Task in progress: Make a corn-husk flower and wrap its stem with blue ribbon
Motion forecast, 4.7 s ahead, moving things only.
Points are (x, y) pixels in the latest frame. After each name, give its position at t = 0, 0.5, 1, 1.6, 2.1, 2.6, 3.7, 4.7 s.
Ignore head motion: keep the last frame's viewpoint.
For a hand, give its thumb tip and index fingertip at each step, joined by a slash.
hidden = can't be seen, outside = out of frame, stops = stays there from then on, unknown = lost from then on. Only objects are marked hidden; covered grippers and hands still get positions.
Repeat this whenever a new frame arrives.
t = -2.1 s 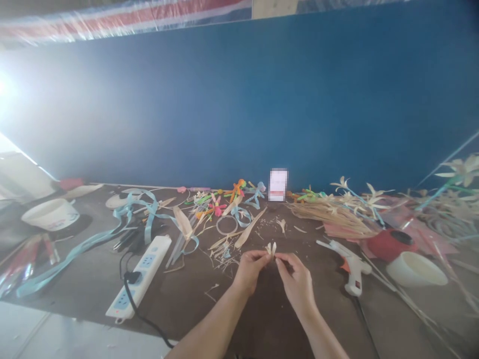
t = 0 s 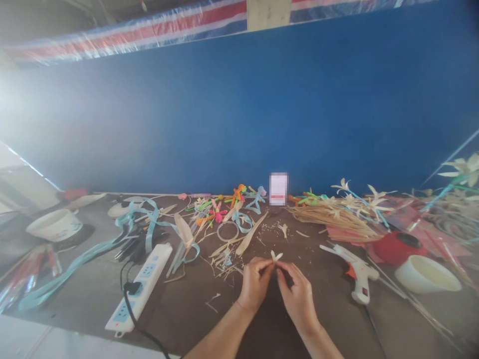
small corn-husk flower: (276, 257) (276, 258) (275, 258) (277, 259) (272, 258) (275, 262) (279, 271) (280, 271)
left hand: (274, 266)/(279, 263) (273, 266)/(279, 265) (272, 265)/(275, 263) (273, 266)/(278, 266) (274, 266)/(277, 264) (277, 268)/(280, 268) (283, 277)/(285, 274) (281, 274)/(285, 275)
right hand: (281, 272)/(276, 265) (282, 273)/(276, 266) (283, 272)/(279, 263) (283, 273)/(278, 267) (279, 272)/(277, 268) (282, 271)/(280, 271) stops

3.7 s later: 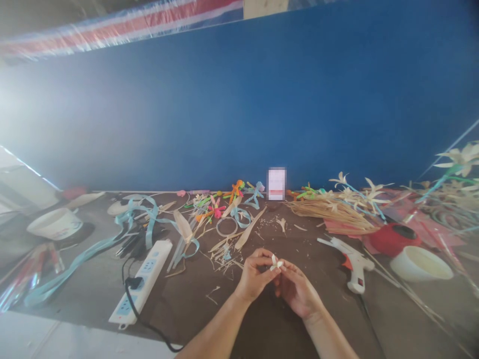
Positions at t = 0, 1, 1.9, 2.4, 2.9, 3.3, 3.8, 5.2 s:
small corn-husk flower: (276, 263) (277, 264) (270, 253) (272, 256) (276, 257) (275, 259) (273, 258) (268, 250)
left hand: (280, 270)/(282, 267) (278, 267)/(282, 267) (274, 261)/(277, 262) (280, 267)/(280, 260) (279, 265)/(284, 272) (280, 267)/(283, 268) (278, 267)/(280, 268) (271, 258)/(271, 257)
right hand: (281, 266)/(278, 265) (281, 266)/(278, 267) (277, 266)/(277, 265) (282, 262)/(281, 267) (280, 266)/(279, 269) (280, 267)/(278, 270) (280, 267)/(276, 268) (289, 248)/(283, 250)

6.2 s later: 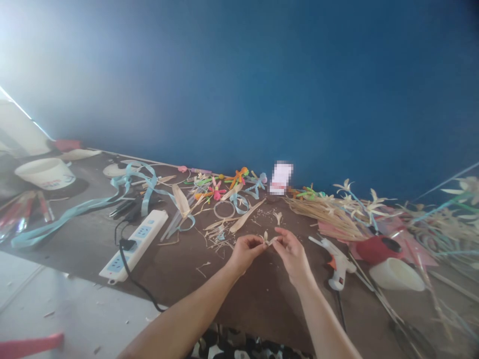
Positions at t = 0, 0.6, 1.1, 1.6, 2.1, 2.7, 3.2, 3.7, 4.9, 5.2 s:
right hand: (275, 241)/(277, 231) (272, 243)/(270, 246) (272, 245)/(269, 246) (271, 246)/(268, 246) (272, 248)/(269, 247) stops

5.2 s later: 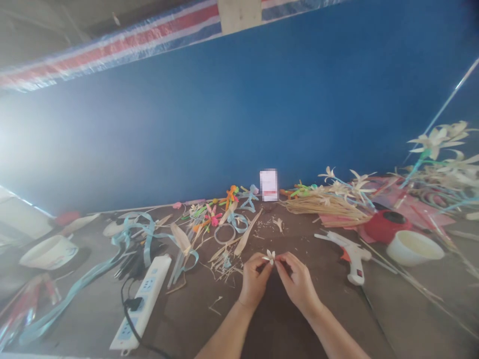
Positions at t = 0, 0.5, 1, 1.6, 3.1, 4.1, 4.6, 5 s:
white hot glue gun: (352, 253) (352, 253) (352, 252) (343, 256) (302, 277) (307, 275) (308, 276) (325, 264)
right hand: (280, 262)/(276, 264) (278, 261)/(273, 262) (353, 261)/(368, 266) (339, 276)/(339, 273) (308, 289)/(307, 282) (313, 289)/(311, 282) (313, 289)/(312, 282) (322, 285)/(323, 273)

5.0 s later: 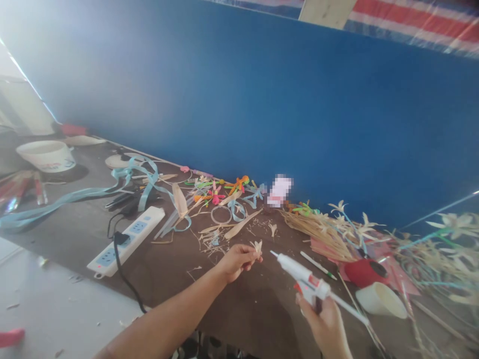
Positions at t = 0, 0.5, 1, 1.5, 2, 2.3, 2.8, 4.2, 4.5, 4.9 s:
small corn-husk flower: (257, 249) (258, 246) (259, 247) (265, 257) (268, 262) (269, 265) stops
white hot glue gun: (305, 278) (329, 277) (323, 275) (327, 281) stops
left hand: (259, 254)/(261, 259) (260, 252)/(261, 257) (261, 254)/(261, 258) (264, 261)/(264, 260) (268, 265)/(269, 266) (269, 267)/(270, 268) (267, 271)/(268, 273) (269, 270)/(268, 268) stops
right hand: (301, 293)/(304, 284) (326, 288)/(327, 288) (318, 300)/(323, 286) (267, 270)/(268, 259) (271, 272)/(269, 263) (280, 271)/(276, 263) (276, 260)/(274, 272) stops

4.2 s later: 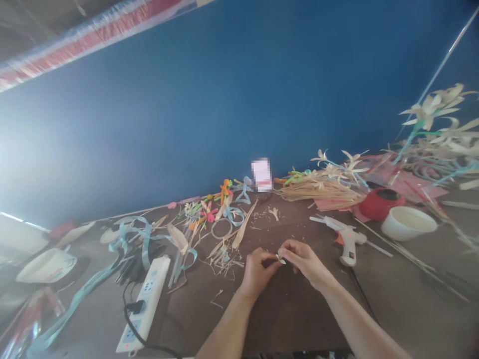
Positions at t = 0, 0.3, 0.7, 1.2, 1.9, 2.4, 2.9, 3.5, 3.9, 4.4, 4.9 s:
small corn-husk flower: (281, 258) (281, 259) (280, 259) (281, 265) (282, 263) (282, 265) (283, 266) (279, 260) (272, 255) (272, 252) (274, 256)
left hand: (281, 263)/(280, 260) (281, 263)/(280, 261) (279, 262)/(280, 260) (281, 264)/(282, 263) (281, 264)/(281, 264) (281, 266)/(282, 267) (284, 268)/(283, 270) (282, 265)/(281, 265) (275, 259)/(275, 259) stops
right hand: (283, 250)/(283, 256) (282, 252)/(286, 259) (282, 253)/(285, 259) (282, 255)/(282, 261) (283, 257)/(280, 258) (281, 256)/(284, 263) (281, 258)/(285, 267) (284, 250)/(281, 256) (278, 261)/(277, 259) (277, 260)/(278, 263) (277, 261)/(278, 264)

